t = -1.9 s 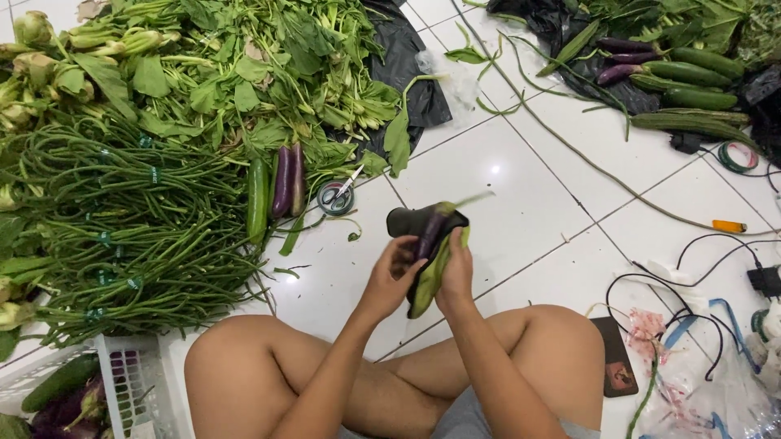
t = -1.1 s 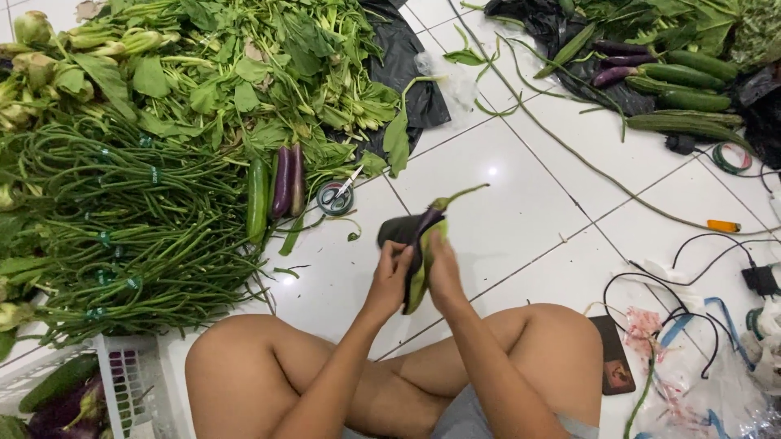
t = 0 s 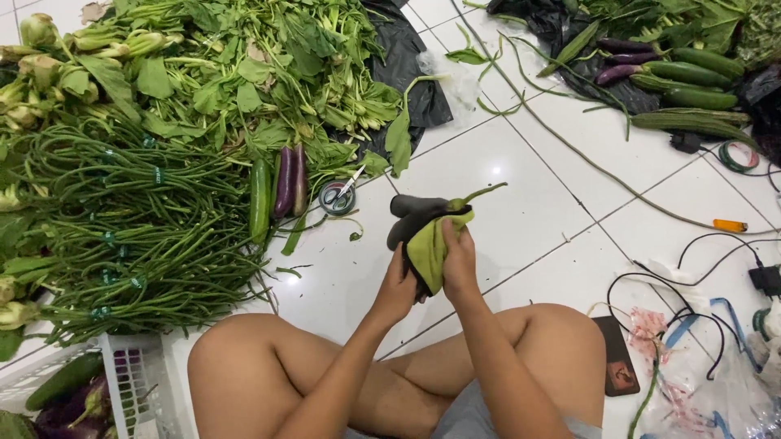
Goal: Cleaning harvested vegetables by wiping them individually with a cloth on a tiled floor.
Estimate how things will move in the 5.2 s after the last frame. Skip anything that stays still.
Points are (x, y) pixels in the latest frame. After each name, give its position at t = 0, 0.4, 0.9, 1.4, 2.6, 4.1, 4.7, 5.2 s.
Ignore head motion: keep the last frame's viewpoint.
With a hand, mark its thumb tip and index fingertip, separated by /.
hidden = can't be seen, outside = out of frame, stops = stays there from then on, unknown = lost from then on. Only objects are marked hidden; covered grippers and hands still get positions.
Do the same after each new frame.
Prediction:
purple eggplant: (427, 238) (409, 230) (437, 245) (415, 230) (430, 254) (408, 249) (419, 281) (357, 248)
green and grey cloth: (427, 241) (406, 254) (427, 251) (414, 252) (442, 237) (398, 252) (442, 233) (380, 275)
left hand: (417, 255)/(426, 253) (391, 240)/(398, 256) (411, 254)/(425, 260) (397, 246)/(409, 255) (417, 263)/(422, 268) (391, 244)/(408, 264) (409, 256)/(421, 272) (344, 246)/(351, 250)
right hand: (447, 222)/(445, 216) (412, 240)/(411, 231) (459, 222)/(442, 224) (417, 237)/(415, 232) (447, 231)/(450, 220) (428, 233)/(418, 233) (467, 222)/(455, 219) (390, 275)/(385, 284)

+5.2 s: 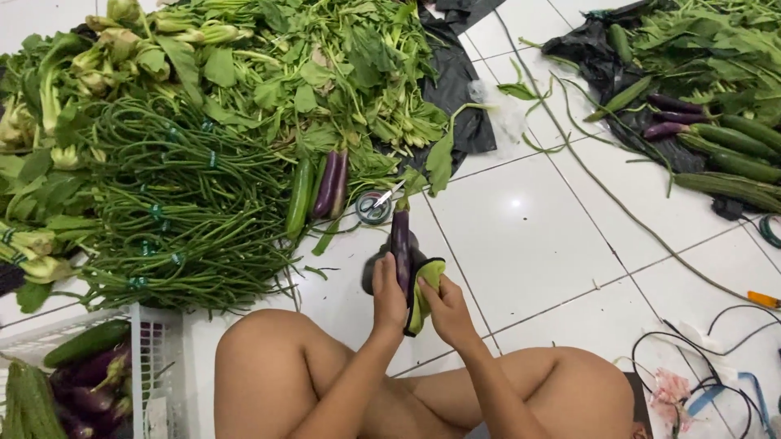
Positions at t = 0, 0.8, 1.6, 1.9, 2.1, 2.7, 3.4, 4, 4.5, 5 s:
purple eggplant: (400, 250) (333, 231) (316, 181) (342, 229) stops
green and grey cloth: (415, 280) (378, 320) (374, 311) (346, 321) (306, 358) outside (269, 424) (430, 318) (458, 289) (428, 321)
long green ridge gourd: (15, 402) (15, 402) (15, 402) (15, 402) (15, 402) (15, 402) outside (349, 246) (435, 210) (418, 215)
left hand: (389, 246)/(390, 252) (337, 254)/(342, 251) (337, 211)/(330, 190) (312, 351)/(320, 303) (254, 400)/(247, 383) outside outside (368, 352)/(357, 311) (458, 304)/(441, 281) (451, 297)/(431, 274)
right hand: (426, 282)/(418, 290) (391, 320)/(381, 324) (385, 304)/(373, 303) (386, 304)/(370, 303) (360, 301)/(324, 312) (270, 378)/(233, 397) (296, 384)/(263, 399) (503, 305)/(468, 276) (506, 283)/(489, 274) (452, 300)/(453, 291)

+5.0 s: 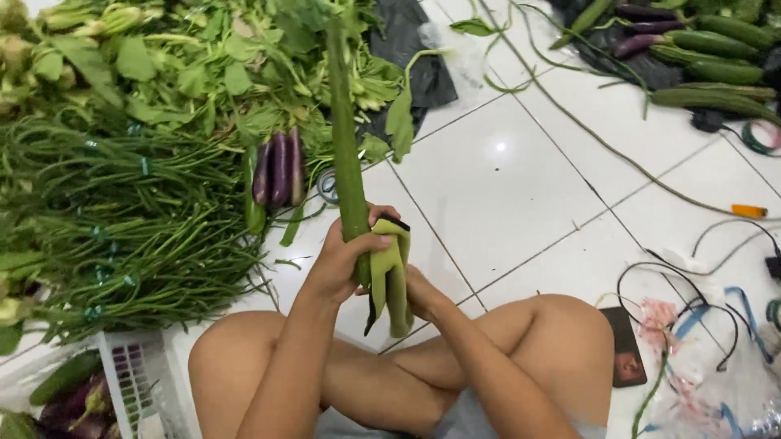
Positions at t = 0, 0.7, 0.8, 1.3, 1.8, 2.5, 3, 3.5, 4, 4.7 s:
green and grey cloth: (389, 271) (397, 264) (401, 266) (419, 277) (440, 286) (397, 246) (419, 265) (396, 254) (413, 264) (387, 273)
long green ridge gourd: (348, 165) (343, 216) (349, 218) (361, 229) (395, 236) (337, 217) (344, 211) (334, 218) (350, 219) (384, 221)
left hand: (392, 240)/(372, 222) (379, 234)/(373, 241) (381, 238)/(374, 248) (391, 249)/(380, 253) (407, 269)/(403, 269) (377, 238)/(369, 244) (383, 241)/(379, 239) (375, 239)/(366, 246) (385, 242)/(375, 256) (368, 241)/(379, 238)
right hand: (418, 249)/(420, 241) (383, 287)/(391, 259) (401, 276)/(402, 263) (434, 271)/(421, 240) (475, 278)/(454, 237) (377, 305)/(397, 245) (433, 234)/(436, 236) (379, 273)/(423, 215) (419, 277)/(421, 257) (388, 300)/(375, 262)

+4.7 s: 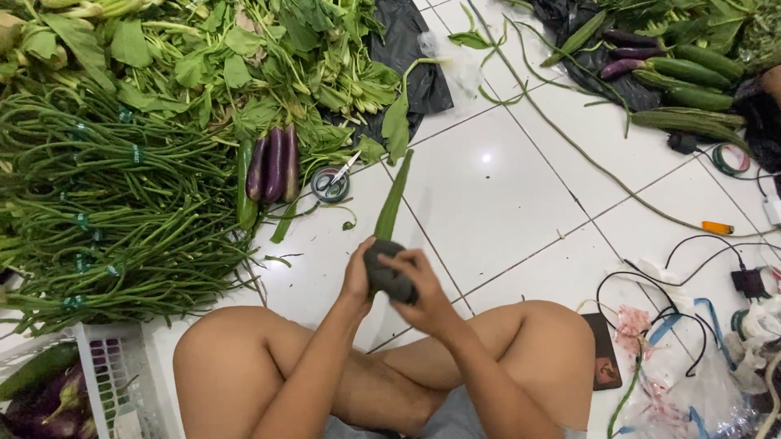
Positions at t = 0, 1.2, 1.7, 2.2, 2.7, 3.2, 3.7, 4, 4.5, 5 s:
green and grey cloth: (390, 271) (424, 247) (405, 272) (395, 291) (389, 290) (411, 262) (428, 242) (388, 289) (381, 286) (389, 269)
long green ridge gourd: (388, 219) (412, 235) (395, 224) (399, 230) (392, 225) (402, 230) (410, 239) (388, 225) (384, 224) (391, 227)
left hand: (370, 238)/(379, 236) (395, 243)/(408, 249) (378, 237)/(386, 234) (384, 243)/(391, 228) (379, 241)/(385, 226) (379, 244)/(392, 229) (395, 248)/(405, 233) (375, 236)/(381, 223) (370, 237)/(376, 223) (368, 238)/(379, 226)
right hand: (389, 297)/(380, 259) (421, 237)/(426, 219) (402, 278)/(404, 256) (398, 298)/(387, 278) (390, 298)/(380, 282) (403, 270)/(402, 250) (427, 241)/(431, 221) (386, 296)/(379, 275) (380, 299)/(370, 279) (391, 279)/(387, 265)

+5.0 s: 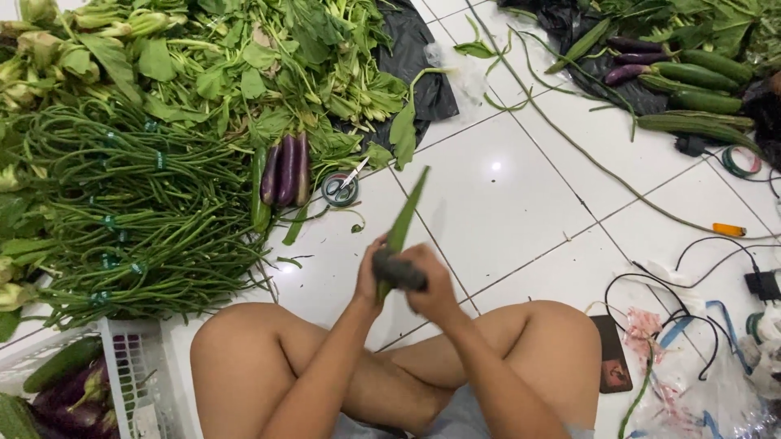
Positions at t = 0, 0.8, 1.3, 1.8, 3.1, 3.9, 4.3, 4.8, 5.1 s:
green and grey cloth: (398, 271) (411, 271) (396, 292) (398, 290) (417, 272) (439, 251) (428, 255) (411, 270) (418, 260)
long green ridge gourd: (400, 232) (404, 228) (398, 230) (400, 230) (416, 231) (425, 246) (418, 240) (410, 230) (415, 230)
left hand: (378, 242)/(388, 231) (383, 246)/(393, 231) (381, 250)/(388, 232) (384, 250)/(390, 231) (393, 250)/(407, 234) (408, 258)/(419, 242) (400, 254)/(412, 239) (387, 245)/(403, 233) (390, 246)/(404, 235)
right hand: (399, 281)/(395, 267) (411, 265)/(408, 253) (392, 296)/(389, 279) (392, 299)/(389, 282) (418, 269)/(415, 257) (437, 250)/(438, 236) (428, 252)/(429, 240) (410, 270)/(412, 258) (417, 261)/(415, 251)

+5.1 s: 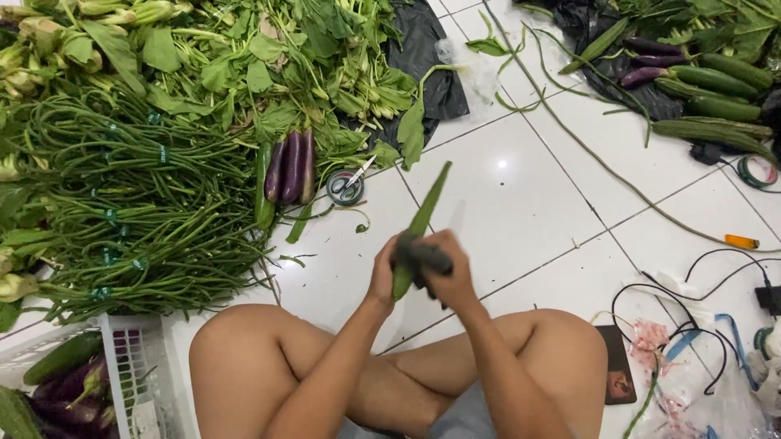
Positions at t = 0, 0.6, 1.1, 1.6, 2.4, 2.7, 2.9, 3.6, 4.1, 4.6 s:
green and grey cloth: (422, 260) (412, 273) (430, 254) (448, 239) (406, 292) (456, 244) (414, 277) (401, 292) (402, 296) (418, 272)
long green ridge gourd: (419, 228) (409, 222) (421, 227) (433, 234) (408, 220) (436, 239) (417, 222) (406, 215) (412, 223) (420, 233)
left hand: (393, 244)/(407, 233) (390, 244)/(399, 227) (402, 248)/(414, 230) (412, 249)/(425, 231) (393, 245)/(401, 223) (416, 256)/(428, 235) (399, 245)/(407, 225) (389, 241)/(398, 221) (396, 247)/(403, 225) (398, 247)/(412, 231)
right hand: (421, 260)/(420, 250) (410, 277)/(407, 264) (427, 248)/(428, 243) (446, 235)/(449, 227) (405, 294)/(397, 279) (456, 237)/(458, 224) (413, 284)/(412, 274) (404, 294)/(395, 277) (402, 302)/(395, 281) (417, 268)/(418, 259)

